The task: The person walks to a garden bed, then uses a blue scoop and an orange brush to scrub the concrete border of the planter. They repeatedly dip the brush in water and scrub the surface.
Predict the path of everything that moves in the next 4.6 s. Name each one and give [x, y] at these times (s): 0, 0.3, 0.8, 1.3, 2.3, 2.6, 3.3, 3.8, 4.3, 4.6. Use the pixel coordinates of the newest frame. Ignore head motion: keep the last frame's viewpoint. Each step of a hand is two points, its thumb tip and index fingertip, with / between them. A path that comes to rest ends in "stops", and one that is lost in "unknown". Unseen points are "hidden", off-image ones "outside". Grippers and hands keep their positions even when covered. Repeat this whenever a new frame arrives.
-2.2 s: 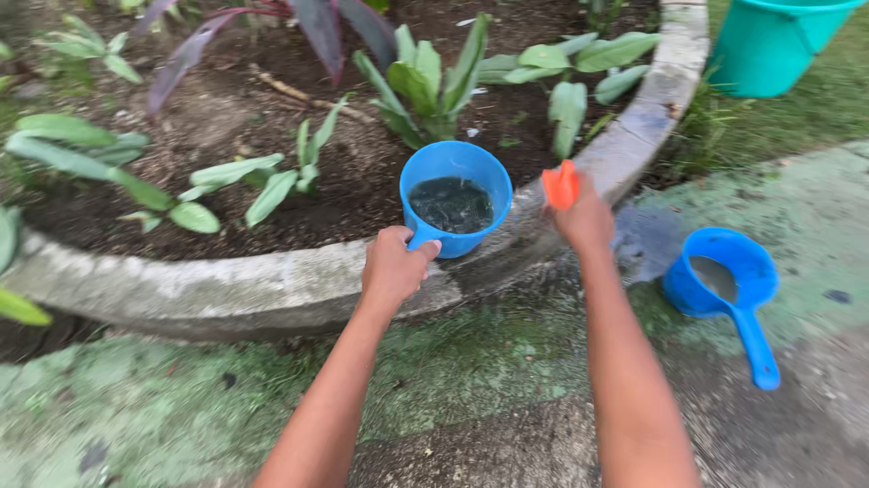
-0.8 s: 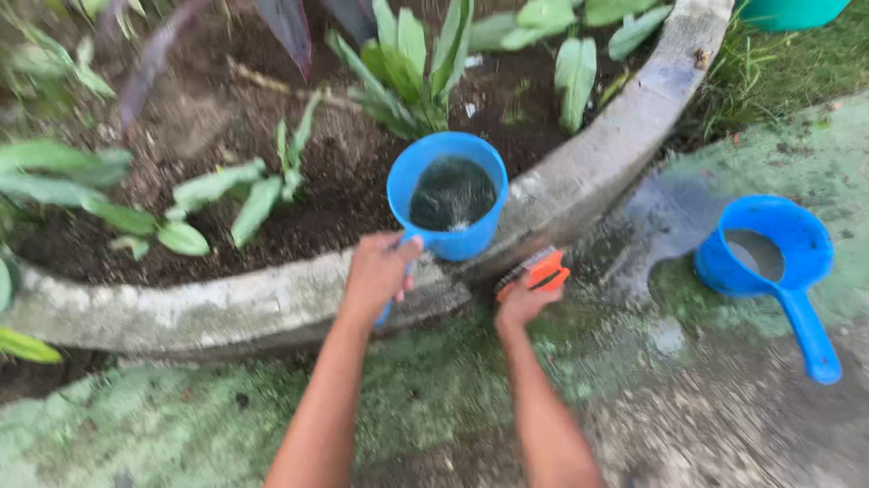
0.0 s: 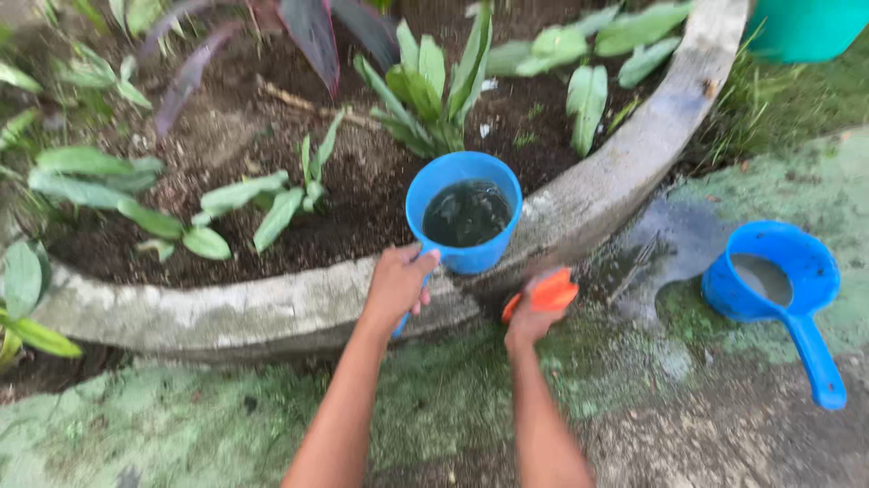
blue plastic water scoop: [462, 214] [463, 214] [459, 205] [463, 200] [408, 233] [374, 235] [343, 220] [334, 214] [336, 218] [334, 210]
orange scrub brush: [543, 293] [537, 270] [554, 271] [529, 283] [447, 212] [418, 228] [437, 259] [438, 258] [472, 244] [424, 260]
left hand: [435, 250]/[441, 258] [436, 248]/[436, 268] [435, 240]/[437, 257] [439, 233]/[437, 254] [400, 272]/[383, 259] [363, 281]/[349, 269] [330, 250]/[328, 268] [324, 245]/[326, 260] stops
right hand: [529, 276]/[568, 279] [514, 270]/[544, 272] [530, 268]/[559, 265] [508, 280]/[540, 277] [466, 228]/[476, 199] [425, 244]/[427, 226] [431, 280]/[467, 250] [438, 281]/[470, 261] [457, 264]/[495, 255] [431, 276]/[467, 264]

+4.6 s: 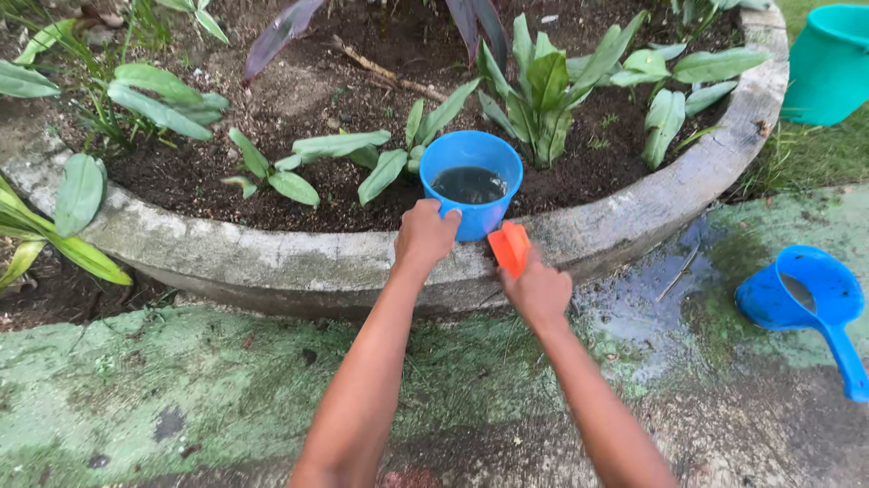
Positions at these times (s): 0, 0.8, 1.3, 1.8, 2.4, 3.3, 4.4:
blue plastic water scoop: [470, 184] [470, 190] [475, 188] [471, 192] [399, 209] [422, 214] [420, 221]
orange scrub brush: [509, 249] [610, 212] [633, 194] [611, 221] [511, 221] [542, 237] [556, 198]
left hand: [457, 216]/[446, 227] [462, 223]/[454, 238] [463, 228]/[459, 235] [458, 225]/[451, 239] [390, 241]/[387, 249] [407, 256]/[392, 241] [398, 256]/[392, 253]
right hand: [516, 265]/[549, 258] [585, 227]/[607, 224] [608, 208]/[639, 207] [579, 233]/[614, 227] [501, 230]/[526, 229] [528, 239]/[560, 224] [534, 213]/[569, 201]

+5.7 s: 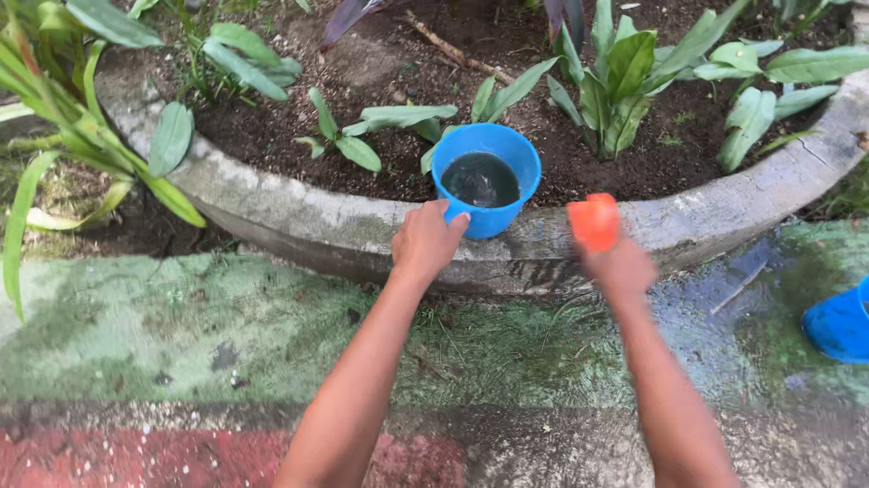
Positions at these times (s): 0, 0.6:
orange scrub brush: [593, 222] [698, 205]
right hand: [578, 242]/[613, 212] [658, 202]/[695, 196]

